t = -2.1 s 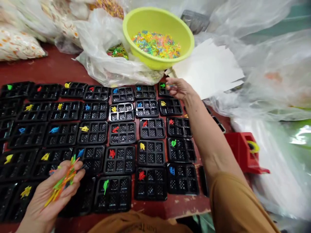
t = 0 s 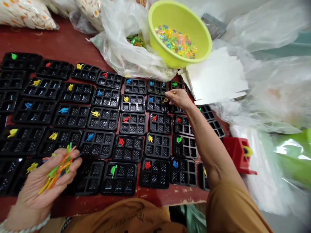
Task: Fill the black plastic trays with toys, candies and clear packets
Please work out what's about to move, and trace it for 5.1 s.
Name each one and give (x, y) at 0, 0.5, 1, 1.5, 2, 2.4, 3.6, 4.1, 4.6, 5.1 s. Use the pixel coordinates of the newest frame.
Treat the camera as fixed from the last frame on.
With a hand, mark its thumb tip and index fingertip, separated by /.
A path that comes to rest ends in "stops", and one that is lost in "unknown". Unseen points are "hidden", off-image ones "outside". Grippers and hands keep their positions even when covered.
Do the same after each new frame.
bunch of colourful plastic toy spoons: (59, 169) (61, 172) (54, 180) (53, 184) (52, 183) (50, 182) (36, 182) (37, 177) (32, 186) (23, 195)
left hand: (69, 160)/(64, 152) (72, 164)/(64, 155) (66, 171)/(60, 162) (66, 174)/(59, 165) (62, 175)/(56, 164) (59, 175)/(55, 164) (47, 172)/(41, 165) (47, 167)/(42, 158) (41, 177)/(37, 166) (35, 182)/(30, 173)
right hand: (164, 93)/(165, 96) (166, 105)/(170, 110) (173, 111)/(169, 115) (172, 123)/(173, 125) (166, 141)/(166, 139) (168, 129)/(165, 127) (141, 81)/(138, 80) (144, 70)/(143, 75) (140, 93)/(136, 93) (139, 97)/(138, 93)

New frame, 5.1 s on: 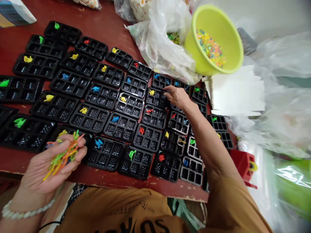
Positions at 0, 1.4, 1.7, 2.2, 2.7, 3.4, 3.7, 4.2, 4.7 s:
bunch of colourful plastic toy spoons: (64, 157) (63, 164) (62, 164) (65, 164) (66, 165) (55, 162) (70, 167) (85, 170) (82, 169)
blue toy spoon: hidden hidden hidden (154, 136) hidden hidden hidden (144, 163) (144, 163)
left hand: (73, 148)/(70, 139) (70, 158)/(70, 147) (69, 158)/(68, 148) (73, 159)/(71, 148) (74, 160)/(72, 149) (66, 147)/(60, 146) (80, 158)/(77, 154) (91, 167)/(95, 156) (93, 158)/(89, 152)
right hand: (164, 94)/(163, 90) (168, 123)/(167, 117) (158, 136)/(152, 133) (159, 137)/(151, 133) (157, 136)/(153, 133) (155, 135)/(154, 136) (152, 151)/(151, 152) (183, 151)/(179, 143) (184, 157)/(179, 153)

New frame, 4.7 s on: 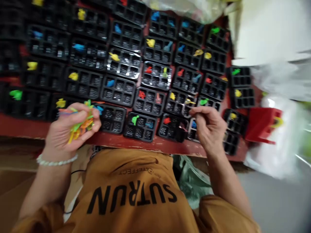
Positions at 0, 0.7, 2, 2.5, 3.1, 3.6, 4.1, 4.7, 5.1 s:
bunch of colourful plastic toy spoons: (82, 124) (78, 134) (91, 136) (176, 111) (229, 103) (235, 99) (227, 96) (228, 99) (222, 108)
green toy spoon: hidden hidden hidden hidden hidden (268, 73) (260, 73) (257, 73) (257, 73)
left hand: (91, 115)/(86, 110) (91, 122)/(92, 123) (99, 124)/(96, 121) (194, 105)/(183, 104) (250, 107)/(238, 103) (256, 101)/(248, 99) (246, 97)/(239, 95) (246, 101)/(241, 97) (243, 110)/(236, 107)
right hand: (194, 114)/(188, 111) (97, 99)/(102, 101) (207, 53)/(200, 57) (236, 55)/(229, 54) (243, 93)/(229, 91) (278, 74)/(271, 74) (269, 71)/(266, 73) (281, 97)/(277, 94) (264, 97)/(259, 96)

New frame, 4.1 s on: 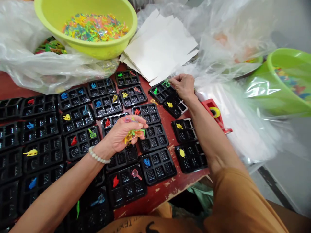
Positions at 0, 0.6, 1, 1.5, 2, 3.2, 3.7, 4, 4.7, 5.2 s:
bunch of colourful plastic toy spoons: (133, 133) (130, 139) (135, 146) (147, 161) (139, 148) (125, 150) (123, 157) (128, 163) (135, 177) (150, 177)
green toy spoon: hidden (185, 96) (181, 101) stops
pink toy spoon: hidden hidden hidden hidden (151, 119) (148, 111) stops
left hand: (146, 125)/(144, 123) (144, 132)/(143, 128) (151, 139)/(150, 134) (163, 159)/(164, 155) (153, 140)/(155, 137) (137, 142)/(140, 139) (138, 147)/(140, 143) (144, 154)/(145, 150) (150, 166)/(152, 159) (159, 166)/(161, 161)
right hand: (170, 80)/(171, 81) (192, 92)/(189, 91) (180, 101)/(177, 100) (150, 142)/(148, 142) (151, 114)/(154, 117) (153, 102)/(153, 98) (187, 90)/(186, 90) (189, 99)/(187, 100) (198, 123)/(197, 120) (172, 173)/(169, 159)

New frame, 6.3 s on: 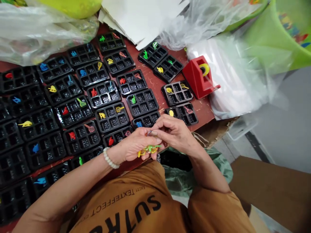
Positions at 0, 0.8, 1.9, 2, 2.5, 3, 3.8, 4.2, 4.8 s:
bunch of colourful plastic toy spoons: (149, 150) (139, 152) (130, 145) (130, 146) (141, 149) (129, 148) (96, 178) outside outside
green toy spoon: hidden hidden hidden hidden hidden hidden (133, 125) (87, 152) (42, 171)
left hand: (167, 140)/(164, 144) (160, 141)/(154, 144) (144, 134)/(144, 131) (144, 135)/(145, 132) (156, 139)/(156, 140) (142, 137)/(143, 136) (110, 162)/(114, 161) (5, 207)/(2, 200) outside
right hand: (151, 131)/(152, 133) (142, 135)/(143, 136) (143, 126)/(136, 122) (146, 123)/(139, 124) (153, 127)/(155, 124) (160, 117)/(158, 116) (137, 125)/(137, 119) (96, 151)/(88, 152) (48, 171)/(35, 177)

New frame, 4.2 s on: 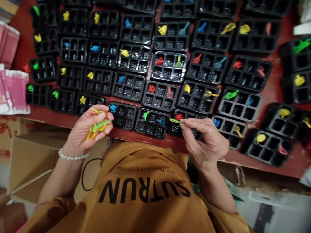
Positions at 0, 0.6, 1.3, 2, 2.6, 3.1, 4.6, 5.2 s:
bunch of colourful plastic toy spoons: (98, 127) (69, 130) (112, 140) (111, 112) (114, 111) (111, 94) (111, 82) (104, 73)
green toy spoon: (174, 120) (124, 107) hidden hidden hidden (127, 109) stops
green toy spoon: hidden hidden hidden (130, 83) (130, 77) stops
pink toy spoon: hidden hidden hidden hidden hidden (145, 52) hidden (135, 47)
left hand: (108, 117)/(107, 111) (74, 120)/(75, 114) (124, 129)/(127, 134) (119, 96)/(126, 99) (123, 100)/(132, 95) (118, 83)/(123, 76) (110, 58)/(125, 59) (110, 62)/(115, 53)
right hand: (183, 126)/(184, 124) (131, 110)/(125, 109) (108, 124)/(107, 122) (124, 72)/(136, 74) (119, 97)/(119, 95) (146, 51)/(147, 50) (117, 70)/(111, 69) outside

